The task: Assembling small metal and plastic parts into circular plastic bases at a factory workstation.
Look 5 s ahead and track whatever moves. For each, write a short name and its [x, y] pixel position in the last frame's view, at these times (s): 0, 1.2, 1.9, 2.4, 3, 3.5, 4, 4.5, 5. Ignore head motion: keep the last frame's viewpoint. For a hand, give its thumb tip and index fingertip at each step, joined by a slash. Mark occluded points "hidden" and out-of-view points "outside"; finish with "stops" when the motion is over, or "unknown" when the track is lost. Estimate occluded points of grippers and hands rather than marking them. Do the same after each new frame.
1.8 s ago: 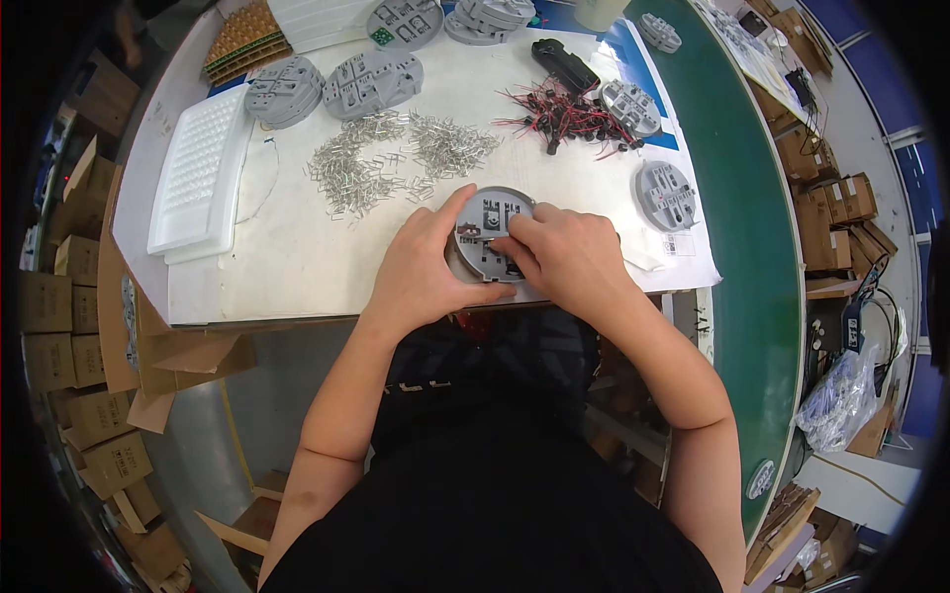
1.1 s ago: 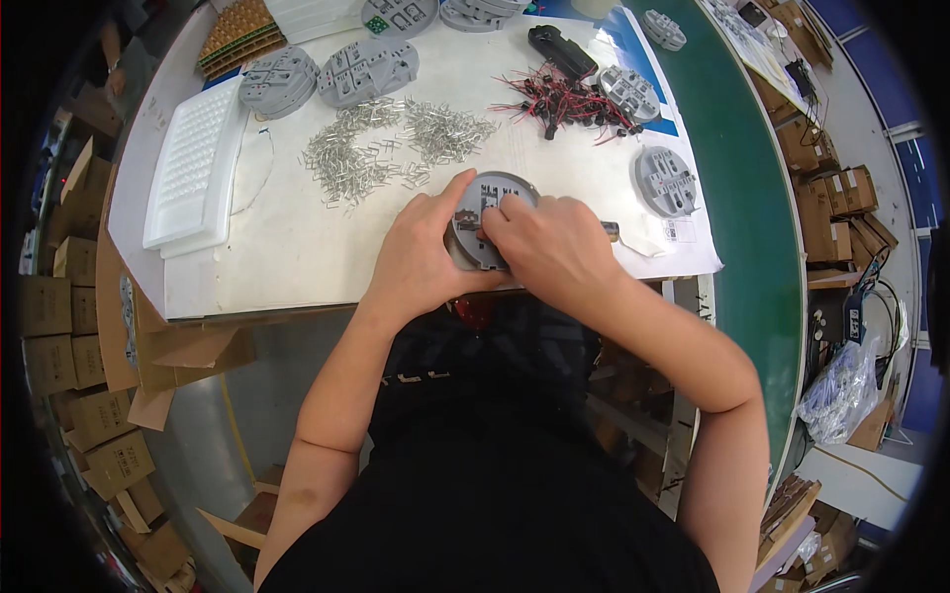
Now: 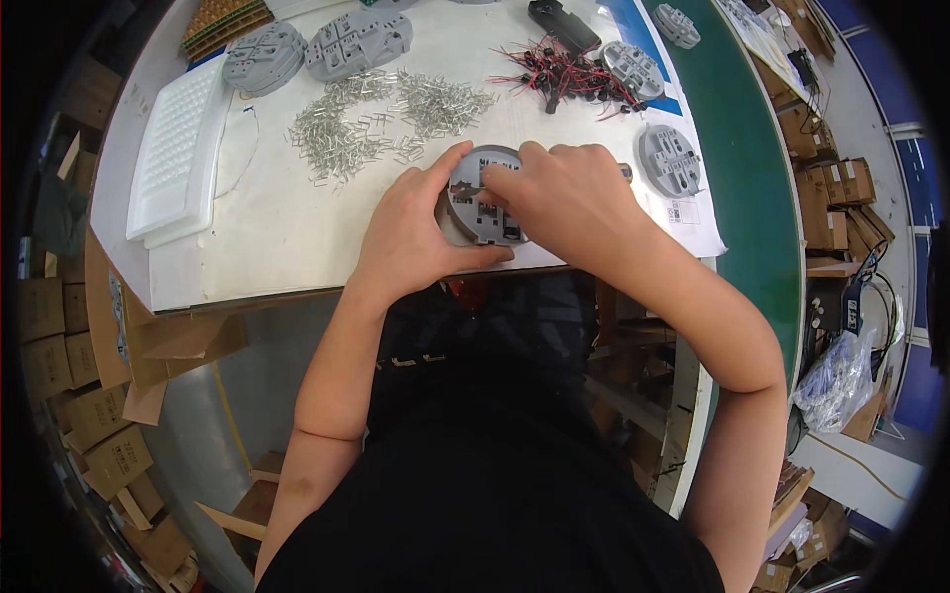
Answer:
gray round plastic base: [488, 196] [483, 199] [495, 199] [496, 207] [500, 207] [498, 202] [498, 201] [505, 190] [506, 149]
small metal screwdriver: [579, 178] [580, 163] [502, 202] [493, 208] [495, 215] [500, 211] [564, 218] [522, 205] [503, 207]
left hand: [501, 258]/[466, 147] [500, 256]/[470, 150] [497, 262]/[476, 153] [505, 276]/[466, 156] [501, 275]/[475, 155] [504, 273]/[473, 155] [502, 273]/[474, 156] [489, 267]/[466, 159] [457, 184]/[448, 175]
right hand: [507, 197]/[514, 188] [506, 194]/[510, 199] [505, 209]/[537, 211] [509, 211]/[539, 212] [507, 215]/[534, 216] [501, 214]/[528, 215] [500, 222]/[527, 225] [503, 220]/[530, 204] [487, 231]/[493, 201]

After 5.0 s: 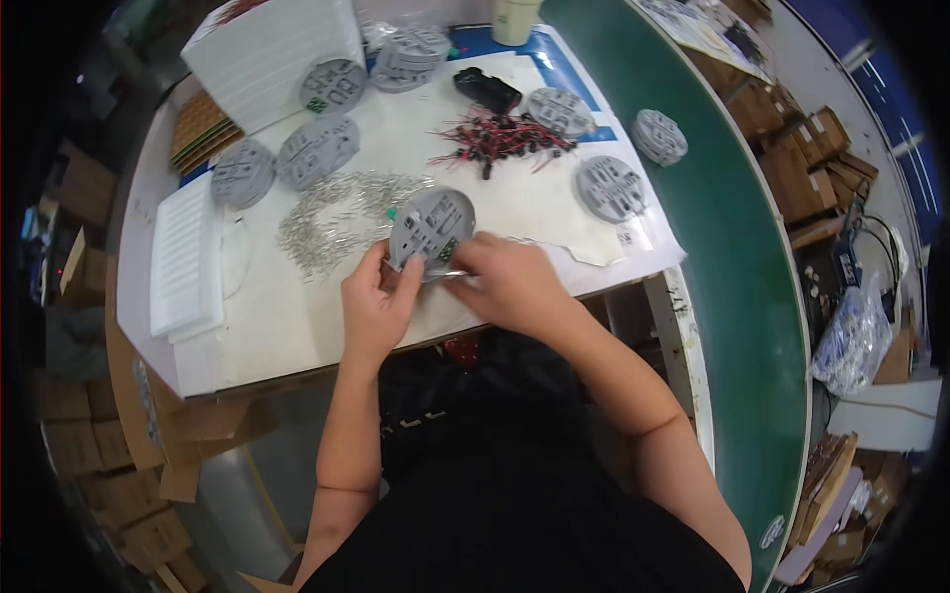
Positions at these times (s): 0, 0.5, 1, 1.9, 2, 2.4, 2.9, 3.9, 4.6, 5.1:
gray round plastic base: [432, 231] [471, 242] [764, 231] [775, 269] stops
gray round plastic base: [661, 135] [661, 135] [661, 135] [646, 145] [630, 137] [631, 133] [600, 144] [441, 276] stops
gray round plastic base: hidden hidden [609, 152] [609, 152] [609, 152] [625, 144] [595, 162] [576, 183] stops
small metal screwdriver: [463, 273] hidden hidden hidden hidden hidden hidden [467, 162] [457, 157] [478, 161]
small green plastic block: [392, 213] [421, 238] [409, 246] [391, 260] [391, 261] [395, 258] [376, 249] [412, 240] stops
left hand: [418, 262]/[411, 255] [424, 235]/[427, 224] [399, 252]/[399, 237] [404, 275]/[401, 267] [402, 274]/[399, 267] [406, 276]/[404, 266] [393, 272]/[387, 249] [461, 322]/[426, 243] stops
right hand: [454, 297]/[454, 269] [479, 287]/[487, 248] [771, 234]/[772, 249] [624, 172]/[660, 129] [614, 162]/[650, 113] [621, 167]/[642, 118] [591, 199]/[618, 106] [454, 186]/[461, 179] [448, 188]/[453, 181] [477, 184]/[475, 175]

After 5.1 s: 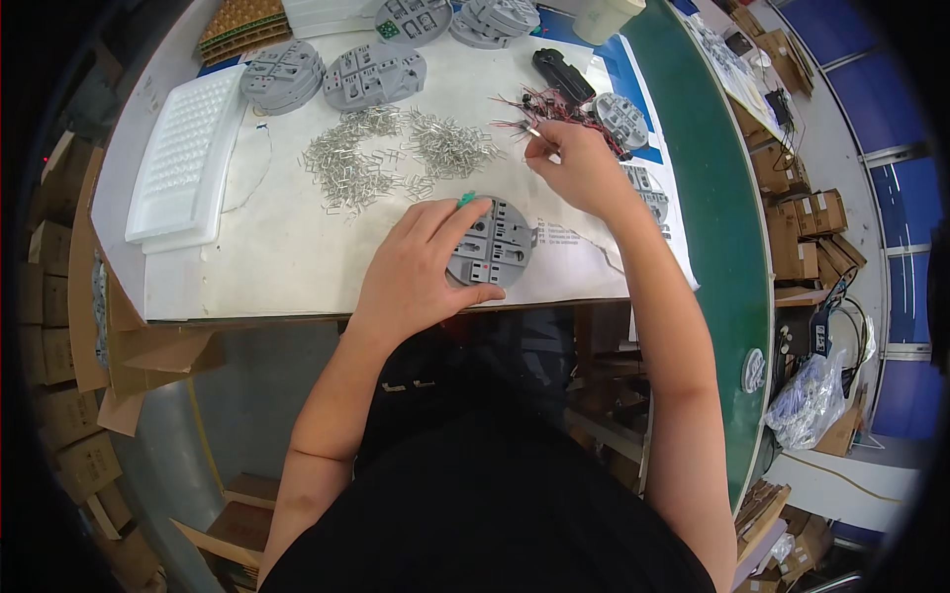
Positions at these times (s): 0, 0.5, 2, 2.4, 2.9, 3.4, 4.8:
small metal screwdriver: [542, 139] [557, 161] [527, 164] [564, 162] [537, 182] [538, 183] [519, 225]
left hand: [495, 294]/[485, 204] [496, 294]/[486, 204] [491, 296]/[483, 210] [500, 294]/[482, 197] [499, 296]/[482, 201] [498, 293]/[485, 198] [480, 251]/[475, 196]
right hand: [534, 161]/[533, 152] [529, 178]/[526, 166] [514, 191]/[513, 181] [530, 188]/[537, 185] [510, 213]/[507, 207] [504, 209]/[507, 205] [515, 229]/[499, 213]

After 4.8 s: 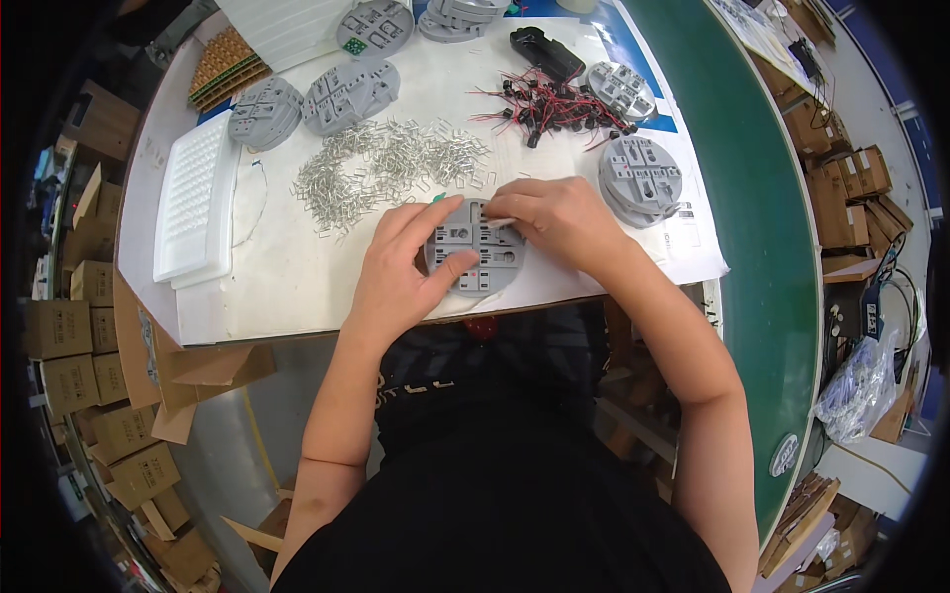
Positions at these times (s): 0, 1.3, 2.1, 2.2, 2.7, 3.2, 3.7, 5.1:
small metal screwdriver: [514, 221] [591, 140] [537, 245] [535, 256] [540, 242] [547, 225] hidden [489, 240]
small green plastic block: [439, 197] [481, 208] [481, 208] [481, 208] [481, 208] hidden hidden hidden
small black component with red wires: hidden [549, 124] [503, 240] [507, 251] [493, 257] hidden hidden hidden
left hand: [470, 256]/[455, 200] [479, 223]/[467, 173] [475, 254]/[467, 247] [476, 259]/[466, 253] [488, 262]/[483, 247] [489, 279]/[493, 201] [492, 290]/[458, 203] [491, 291]/[451, 192]
right hand: [510, 226]/[489, 212] [555, 138]/[560, 124] [512, 248]/[512, 234] [524, 255]/[514, 242] [512, 257]/[530, 269] [537, 186]/[504, 236] [508, 236]/[537, 239] [486, 244]/[514, 246]

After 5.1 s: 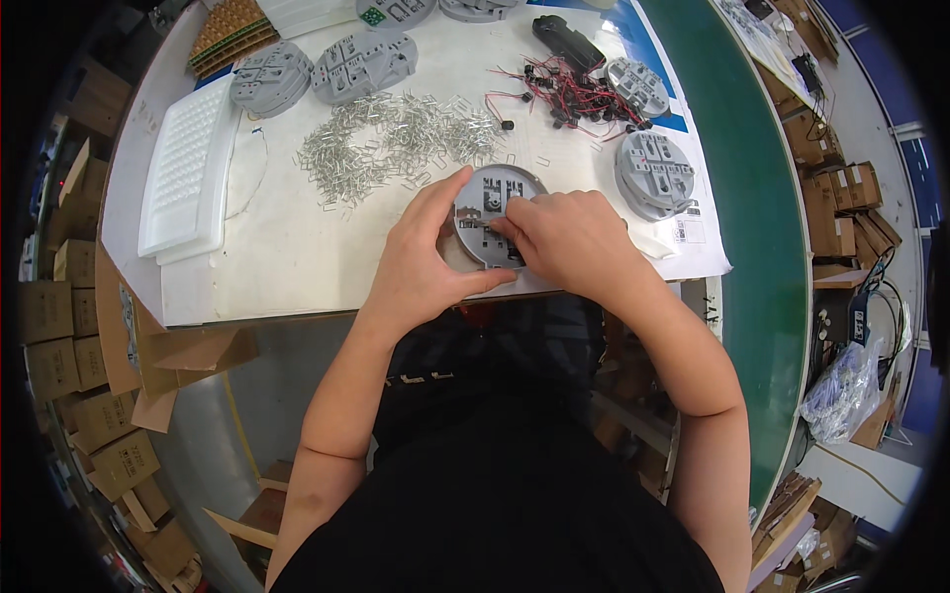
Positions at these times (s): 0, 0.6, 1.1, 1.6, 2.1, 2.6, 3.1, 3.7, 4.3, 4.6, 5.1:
small metal screwdriver: [505, 224] [507, 227] [503, 225] [556, 240] [559, 242] [559, 239] [503, 222] [498, 224] [500, 225] [497, 227] [571, 235]

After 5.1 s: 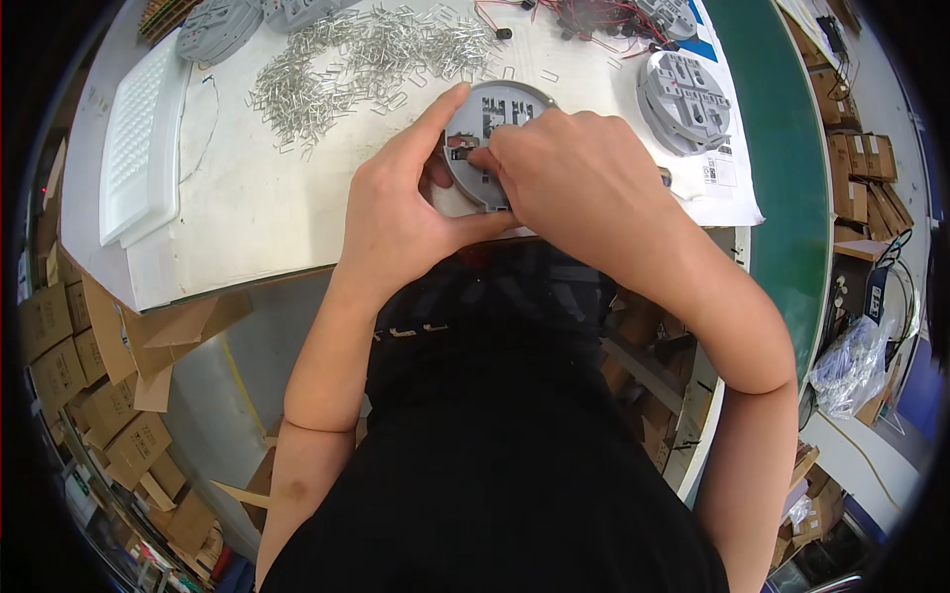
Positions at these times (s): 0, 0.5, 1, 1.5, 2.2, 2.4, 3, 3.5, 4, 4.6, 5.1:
gray round plastic base: [502, 145] [494, 154] [492, 152] [490, 149] [717, 162] [820, 172] [840, 253] stops
gray round plastic base: [687, 99] [687, 99] [687, 99] [687, 99] [687, 99] [687, 99] [697, 80] [487, 166] stops
small metal screwdriver: [586, 166] [600, 154] [615, 141] [485, 151] [819, 186] [847, 197] [762, 126] [575, 50] [543, 78] [541, 156] [539, 185]
small green plastic block: hidden hidden hidden hidden [444, 142] [433, 147] [400, 160] hidden hidden [468, 133] [477, 118]
left hand: [513, 220]/[466, 90] [513, 218]/[470, 95] [511, 217]/[475, 93] [513, 219]/[470, 94] [445, 152]/[453, 114] [409, 145]/[413, 121] [416, 174]/[414, 137] [482, 231]/[469, 110] [488, 233]/[471, 117] [489, 229]/[473, 113] [475, 136]/[473, 112]
right hand: [496, 161]/[528, 169] [507, 154]/[508, 150] [524, 148]/[531, 146] [504, 150]/[511, 155] [675, 144]/[692, 105] [836, 189]/[832, 190] [726, 138]/[728, 128] [558, 84]/[561, 76] [513, 108]/[527, 103] [536, 148]/[515, 116] [519, 146]/[526, 131]

